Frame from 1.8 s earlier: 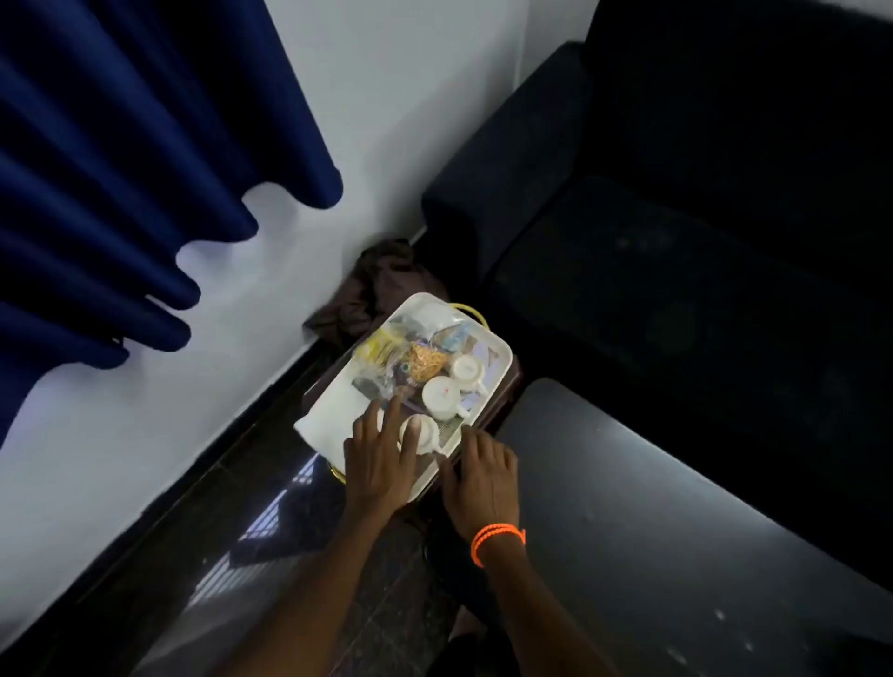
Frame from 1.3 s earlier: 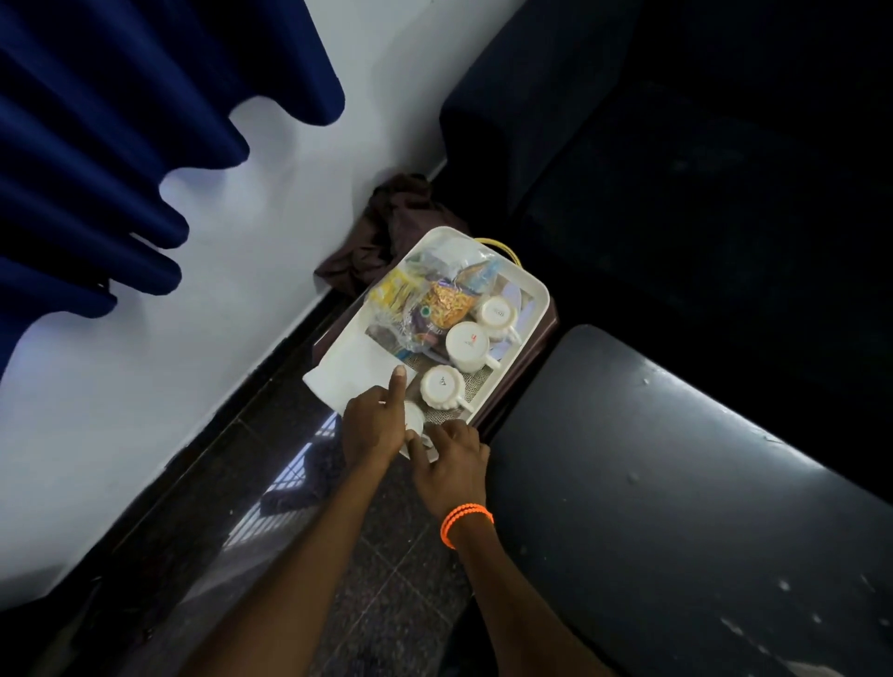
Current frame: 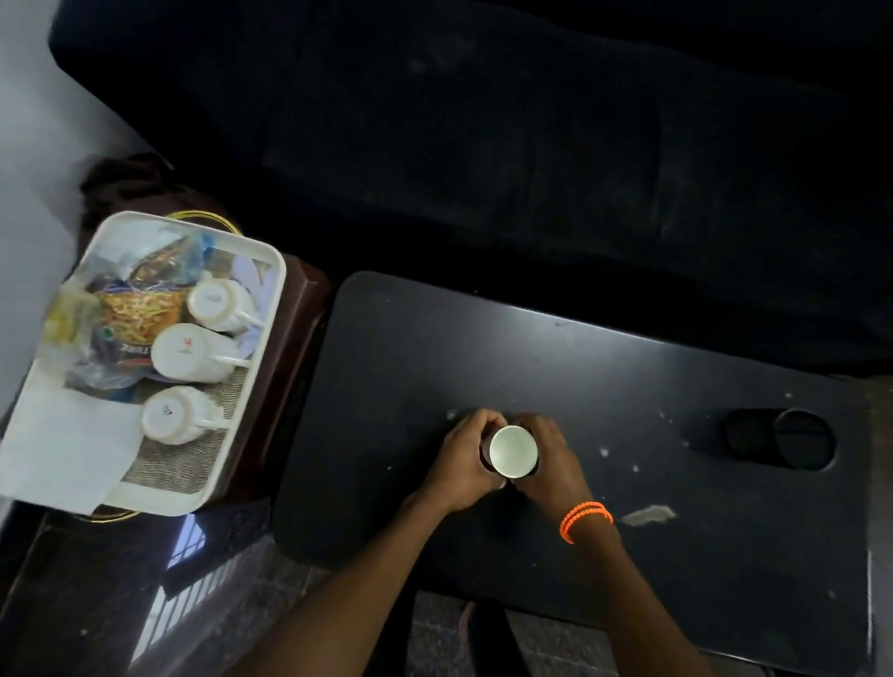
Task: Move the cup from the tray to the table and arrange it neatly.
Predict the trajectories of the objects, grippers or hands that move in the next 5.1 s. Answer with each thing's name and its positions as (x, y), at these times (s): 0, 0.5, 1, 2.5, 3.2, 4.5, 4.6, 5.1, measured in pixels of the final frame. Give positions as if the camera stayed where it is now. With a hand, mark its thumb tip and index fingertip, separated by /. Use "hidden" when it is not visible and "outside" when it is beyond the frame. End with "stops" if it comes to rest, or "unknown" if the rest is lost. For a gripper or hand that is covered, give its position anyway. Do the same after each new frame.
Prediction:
white scalloped cup: (177, 415) (185, 406) (177, 441) (482, 410) stops
plain white cup: (193, 353) (193, 353) (193, 353) (193, 353) (219, 357) (465, 457) stops
left hand: (502, 485)/(501, 433) (212, 389)/(189, 390) (164, 407)/(174, 418) (390, 407)/(402, 369) (204, 340)/(207, 351) (435, 482)/(448, 422) (400, 450)/(417, 403) (203, 282)/(191, 280)
right hand: (506, 477)/(511, 431) (316, 428)/(326, 401) (161, 410)/(159, 409) (508, 374)/(494, 348) (231, 340)/(237, 337) (432, 502)/(450, 501) (394, 496)/(400, 503) (228, 301)/(256, 281)

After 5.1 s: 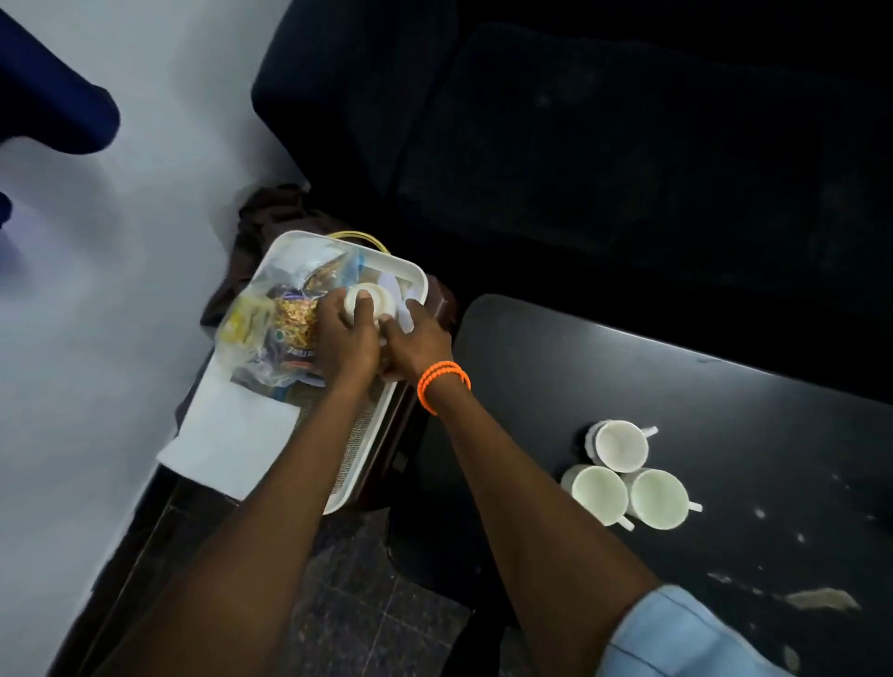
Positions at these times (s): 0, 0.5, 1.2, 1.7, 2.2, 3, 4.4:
plain white cup: (596, 494) (596, 494) (596, 494) (596, 494) (596, 494) (597, 508) (598, 613)
white scalloped cup: (368, 303) (440, 320) (764, 475) (696, 470) stops
left hand: (365, 295)/(349, 293) (434, 313)/(409, 320) (744, 471)/(773, 458) (672, 448)/(704, 450) (555, 482)/(547, 471) (566, 471)/(588, 477) (562, 548)/(559, 531)
right hand: (380, 314)/(400, 297) (454, 339)/(458, 324) (720, 493)/(774, 466) (700, 502)/(701, 457) (640, 579)/(654, 552) (601, 571)/(611, 539) (668, 632)/(680, 589)

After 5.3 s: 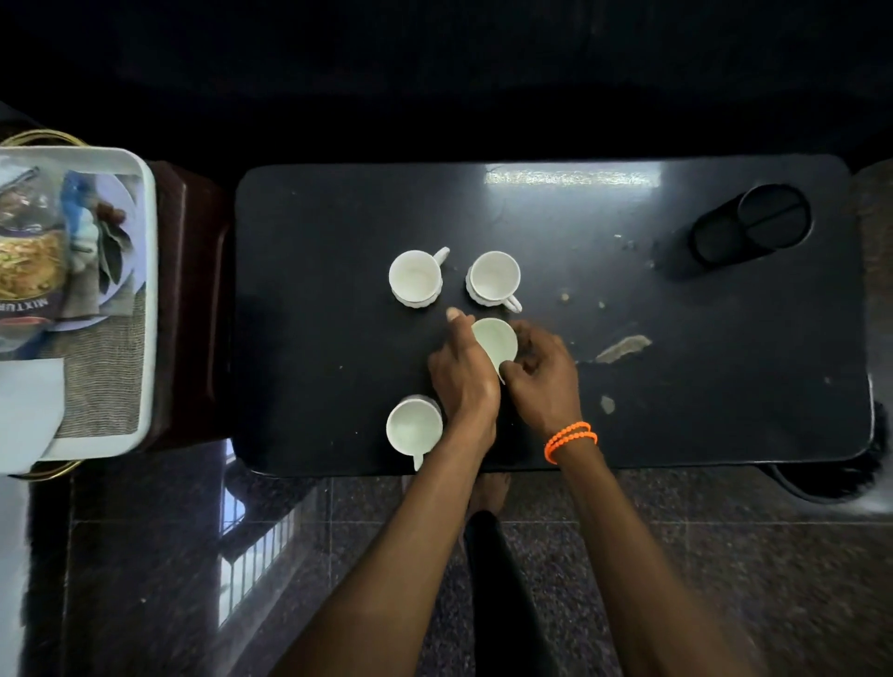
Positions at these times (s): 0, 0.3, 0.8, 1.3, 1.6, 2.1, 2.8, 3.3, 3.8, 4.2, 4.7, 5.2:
plain white cup: (494, 343) (520, 392) (537, 420) (523, 419) (523, 419) (523, 419) (523, 419) (523, 419) (523, 419) (523, 419) (521, 415) (521, 422)
white scalloped cup: (416, 278) (416, 278) (416, 278) (416, 278) (416, 278) (416, 278) (416, 278) (416, 278) (404, 303) stops
white scalloped cup: (494, 278) (494, 278) (494, 278) (494, 278) (502, 278) (528, 291) (524, 303) stops
left hand: (448, 310)/(479, 315) (479, 353)/(506, 353) (501, 381)/(527, 382) (514, 285)/(518, 317) (536, 206)/(516, 262) (519, 226)/(519, 296) (514, 240)/(514, 308) (395, 219)/(397, 259) (376, 284)/(391, 296) (435, 330)/(375, 273) (427, 326)/(398, 284) (425, 326)/(399, 283)
right hand: (508, 370)/(506, 329) (530, 422)/(537, 387) (543, 454)/(552, 417) (538, 367)/(534, 351) (517, 305)/(517, 302) (504, 319)/(530, 281) (497, 332)/(526, 294) (419, 341)/(446, 304) (396, 347)/(406, 299) (494, 373)/(531, 346) (490, 421)/(525, 394) (488, 324)/(543, 294)

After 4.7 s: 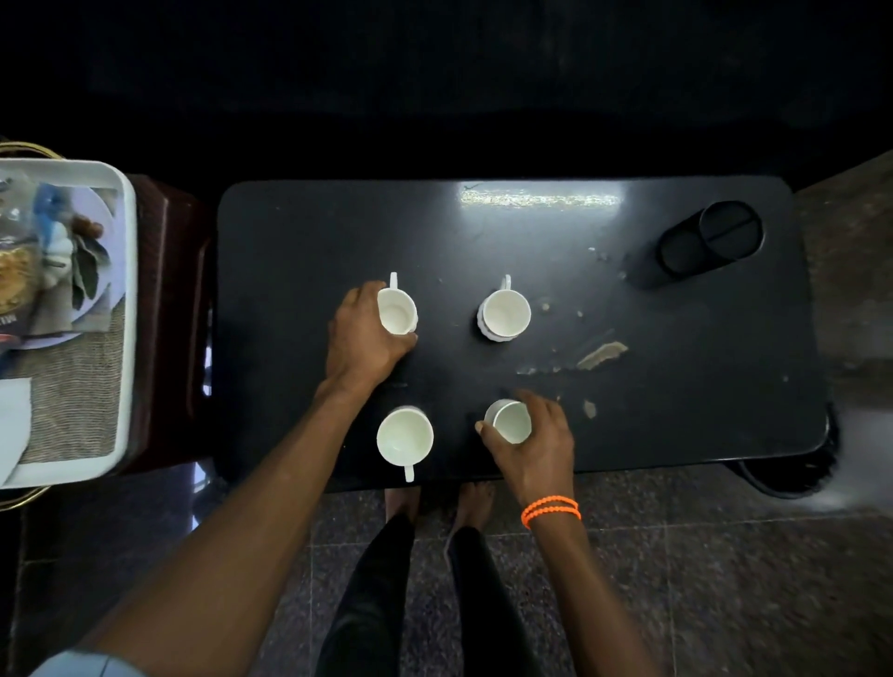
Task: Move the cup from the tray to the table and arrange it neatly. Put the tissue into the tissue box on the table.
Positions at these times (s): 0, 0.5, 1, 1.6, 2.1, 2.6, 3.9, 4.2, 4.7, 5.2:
white paper tissues: (14, 423) (14, 423) (14, 423) (14, 423) (6, 428) (117, 332) (744, 237) (732, 232) (711, 248) (661, 339)
black cylindrical tissue holder: (710, 239) (710, 239) (710, 239) hidden hidden hidden (710, 236) (700, 245) (690, 255) (639, 340)
left hand: (416, 337)/(386, 296) (414, 336)/(387, 295) (413, 348)/(365, 270) (34, 385)/outside outside (17, 346)/(22, 351) (754, 211)/(763, 227) (711, 175)/(713, 212) (723, 191)/(702, 232) (668, 282)/(659, 328)
right hand: (480, 428)/(513, 401) (476, 333)/(527, 303) (450, 309)/(505, 261) (108, 361)/(113, 332) outside/(10, 394) (94, 336)/(93, 334) (812, 216)/(798, 225) (825, 206)/(797, 224) (818, 227)/(765, 239) (747, 341)/(697, 339)

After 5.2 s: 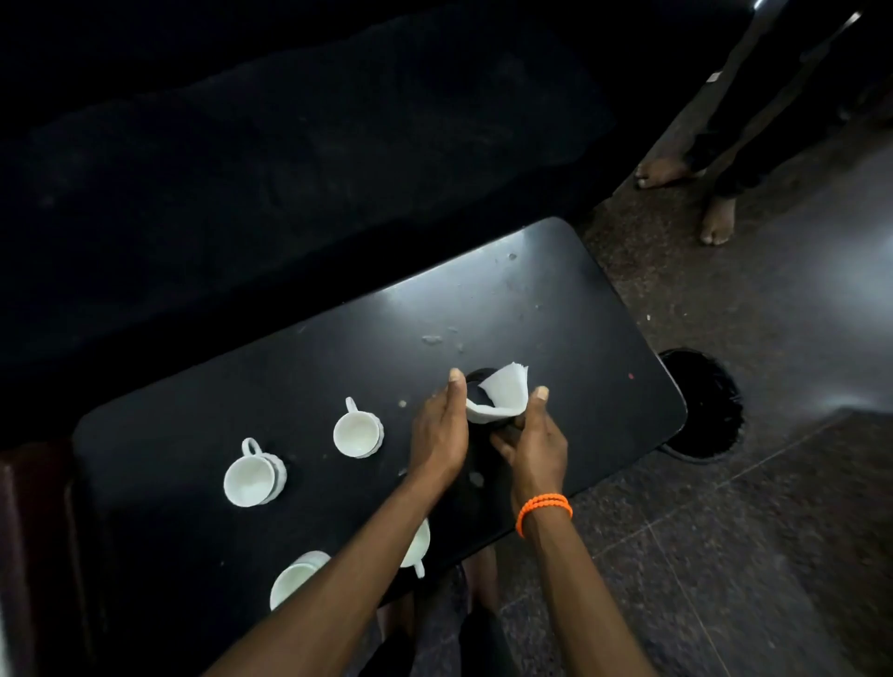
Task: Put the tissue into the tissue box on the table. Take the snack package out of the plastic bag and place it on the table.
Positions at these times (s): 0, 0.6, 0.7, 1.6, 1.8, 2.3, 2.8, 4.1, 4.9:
white paper tissues: (501, 395) (483, 436) (473, 438) hidden hidden hidden hidden (385, 478) (385, 478)
black cylindrical tissue holder: (487, 402) (474, 437) (465, 439) hidden hidden hidden hidden (427, 453) (427, 453)
clear plastic zip bag: outside outside outside outside outside outside outside (137, 560) (62, 624)
yellow snack packet: outside outside outside outside outside outside outside (44, 644) outside
green and orange snack packet: hidden hidden hidden hidden hidden hidden hidden (29, 563) outside
left hand: (451, 368)/(476, 398) (433, 409)/(460, 429) (418, 403)/(445, 409) outside outside outside outside outside outside
right hand: (537, 388)/(505, 398) (526, 426)/(503, 441) (512, 418)/(519, 417) outside outside outside outside (168, 536)/(152, 530) outside

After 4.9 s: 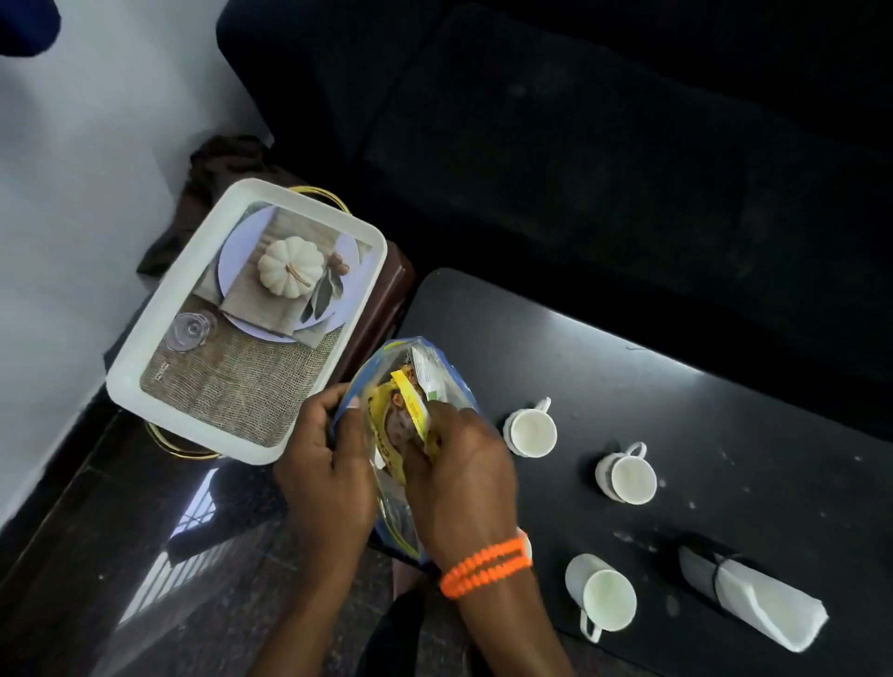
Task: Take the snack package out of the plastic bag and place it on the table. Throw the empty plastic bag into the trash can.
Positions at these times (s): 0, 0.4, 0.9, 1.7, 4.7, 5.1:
clear plastic zip bag: (405, 426) (411, 429) (432, 429) (403, 426) (593, 414) (873, 570)
yellow snack packet: (399, 419) (523, 295) (487, 333) stops
green and orange snack packet: (427, 374) (402, 375) (398, 372) (420, 312) hidden (623, 443)
pale striped snack packet: hidden (403, 440) (415, 442) (404, 436) (416, 411) (416, 411)
left hand: (350, 402)/(357, 390) (334, 389)/(345, 375) (359, 382)/(371, 371) (321, 392)/(333, 369) (569, 340)/(595, 365) (881, 574)/(867, 547)
right hand: (411, 435)/(418, 423) (523, 313)/(531, 302) (552, 304)/(565, 302) (467, 353)/(472, 279) (572, 437)/(629, 356) (852, 559)/(887, 550)

